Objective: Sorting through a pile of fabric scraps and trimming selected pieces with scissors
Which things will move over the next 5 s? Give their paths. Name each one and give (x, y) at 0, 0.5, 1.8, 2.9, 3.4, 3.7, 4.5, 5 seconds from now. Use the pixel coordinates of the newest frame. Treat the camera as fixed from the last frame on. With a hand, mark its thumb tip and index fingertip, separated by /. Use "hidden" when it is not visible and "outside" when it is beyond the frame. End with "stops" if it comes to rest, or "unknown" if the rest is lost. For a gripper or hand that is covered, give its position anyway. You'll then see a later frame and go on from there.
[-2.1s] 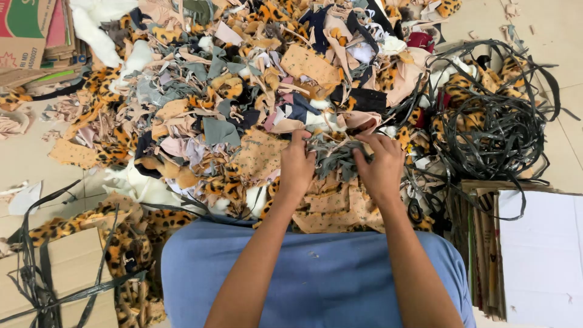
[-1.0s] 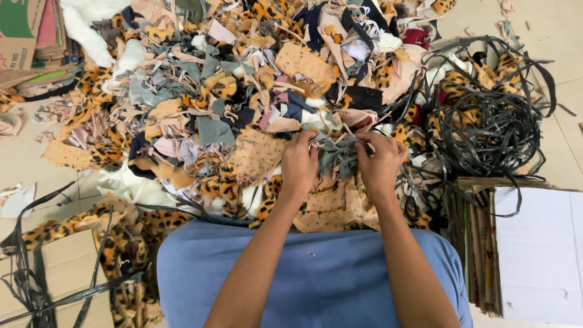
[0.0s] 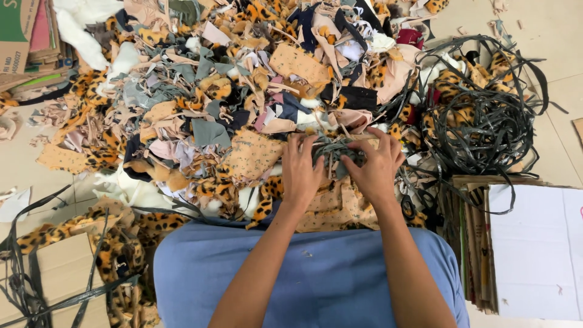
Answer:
small bunch of grey-green fabric scraps: (333, 152) (335, 154) (322, 150) (302, 152) stops
bunch of grey-green and navy fabric scraps: (154, 87) (154, 87) (154, 87) (147, 75) (155, 75) (163, 59) outside outside
left hand: (320, 154)/(315, 137) (308, 150)/(303, 143) (308, 152)/(305, 141) (152, 91)/(121, 67) (147, 96)/(135, 75) (162, 99)/(136, 71) (156, 98)/(154, 78) (191, 91)/(147, 49)
right hand: (344, 158)/(352, 148) (363, 151)/(368, 152) (330, 157)/(321, 151) (167, 83)/(135, 41) (163, 59)/(160, 52) (178, 54)/(173, 43) outside outside

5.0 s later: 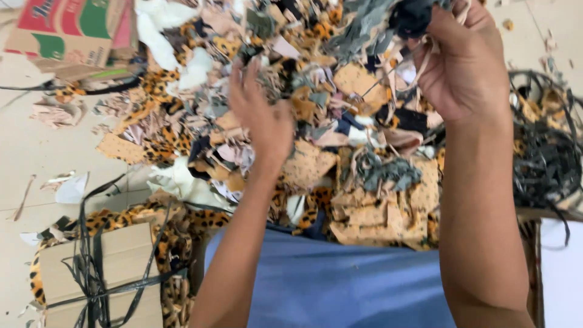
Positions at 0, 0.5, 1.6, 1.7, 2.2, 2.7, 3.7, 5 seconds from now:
bunch of grey-green and navy fabric scraps: (383, 23) (437, 168) (391, 191) (387, 191) (386, 189) (387, 186) (391, 191) (386, 188)
left hand: (278, 101)/(253, 60) (387, 185)/(398, 176) (368, 204)/(364, 181) (369, 206)/(363, 182) (356, 201)/(358, 199) (371, 208)/(375, 203) (368, 216)/(368, 217) (371, 176)/(364, 161)
right hand: (418, 8)/outside (463, 166)/(462, 153) (403, 200)/(401, 191) (398, 206)/(400, 191) (403, 211)/(394, 212) (397, 203)/(401, 190) (399, 229)/(395, 223) (398, 183)/(397, 174)

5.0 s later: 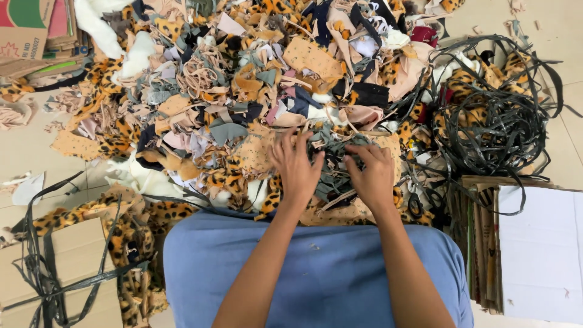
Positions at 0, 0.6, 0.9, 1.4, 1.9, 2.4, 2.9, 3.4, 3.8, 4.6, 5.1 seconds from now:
tangle of beige and grey fabric strips: (200, 73) (200, 73) (200, 73) (200, 73) (195, 71) (200, 11) (327, 172) (330, 198) (327, 201) (331, 198) (335, 200)
left hand: (322, 152)/(311, 136) (331, 209)/(320, 194) (322, 201)/(312, 187) (318, 202)/(305, 175) (200, 112)/(171, 93) (199, 97)/(196, 92) (302, 154)/(327, 151) (326, 204)/(320, 187) (310, 208)/(307, 191) (316, 212)/(312, 188) (332, 218)/(322, 192)
right hand: (348, 157)/(346, 148) (348, 199)/(345, 191) (343, 191)/(344, 187) (328, 198)/(328, 190) (176, 87)/(167, 39) (196, 3)/outside (327, 181)/(320, 159) (350, 204)/(345, 187) (350, 211)/(345, 197) (345, 209)/(348, 201) (344, 212)/(356, 206)

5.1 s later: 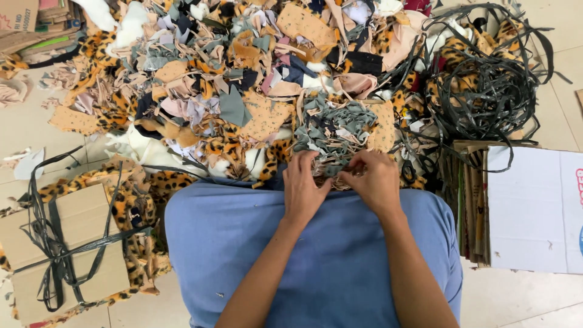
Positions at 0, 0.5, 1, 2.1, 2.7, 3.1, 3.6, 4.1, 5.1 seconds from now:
tangle of beige and grey fabric strips: (332, 164) (338, 164) (344, 158) (346, 147) (355, 144) (338, 154) (330, 163) (325, 171) (330, 158)
left hand: (329, 179)/(318, 154) (315, 179)/(321, 159) (331, 177)/(332, 163) (361, 165)/(355, 153) (359, 149)/(353, 127) (315, 131)/(314, 116) (318, 159)/(313, 157) (309, 172)/(308, 164) (301, 158)/(301, 154)
right hand: (340, 173)/(351, 167) (353, 170)/(366, 153) (374, 152)/(372, 135) (380, 122)/(385, 113) (376, 116)/(369, 108) (370, 111)/(374, 114) (340, 164)/(339, 157) (323, 167)/(318, 161) (318, 188)/(315, 184)

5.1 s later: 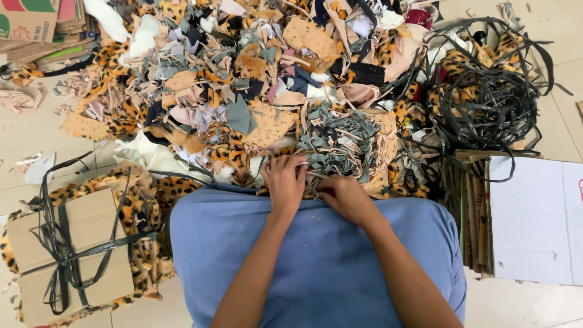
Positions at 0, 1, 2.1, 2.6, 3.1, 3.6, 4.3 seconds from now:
tangle of beige and grey fabric strips: (332, 167) (320, 168) (322, 168) (325, 171) (327, 170) (324, 170) (320, 171)
small clump of thin beige fabric strips: hidden hidden hidden hidden hidden (204, 57) (205, 21)
left hand: (304, 166)/(304, 162) (302, 167)/(304, 158) (311, 177)/(311, 166) (313, 189)/(316, 175) (320, 185)/(314, 181) (230, 106)/(213, 91) (220, 72)/(253, 75)
right hand: (321, 196)/(318, 192) (331, 164)/(331, 153) (333, 168)/(327, 159) (344, 186)/(334, 183) (341, 195)/(341, 191) (208, 70)/(199, 48) (219, 11)/outside

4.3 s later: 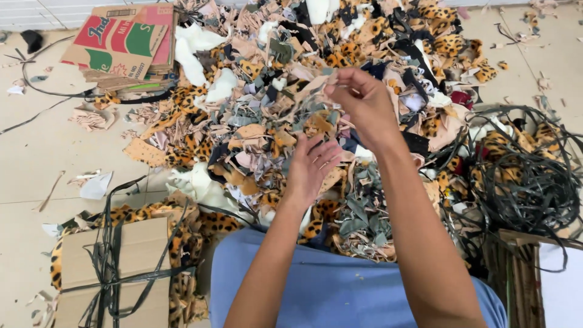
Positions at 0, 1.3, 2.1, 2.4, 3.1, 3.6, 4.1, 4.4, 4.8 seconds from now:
small clump of thin beige fabric strips: (308, 96) (427, 199) (423, 207) (420, 206) (417, 202) (421, 212) (420, 211) (421, 210) (421, 203)
left hand: (304, 134)/(322, 136) (434, 239)/(430, 214) (428, 256)/(432, 230) (424, 259)/(431, 232) (434, 259)/(439, 235) (401, 256)/(409, 241) (406, 263)/(417, 252) (413, 258)/(420, 248) (413, 187)/(424, 172)
right hand: (323, 90)/(330, 78) (437, 199)/(440, 186) (434, 205)/(435, 191) (429, 223)/(431, 214) (433, 194)/(433, 185) (433, 233)/(439, 226) (432, 237)/(430, 232) (437, 222)/(437, 215) (435, 197)/(431, 189)

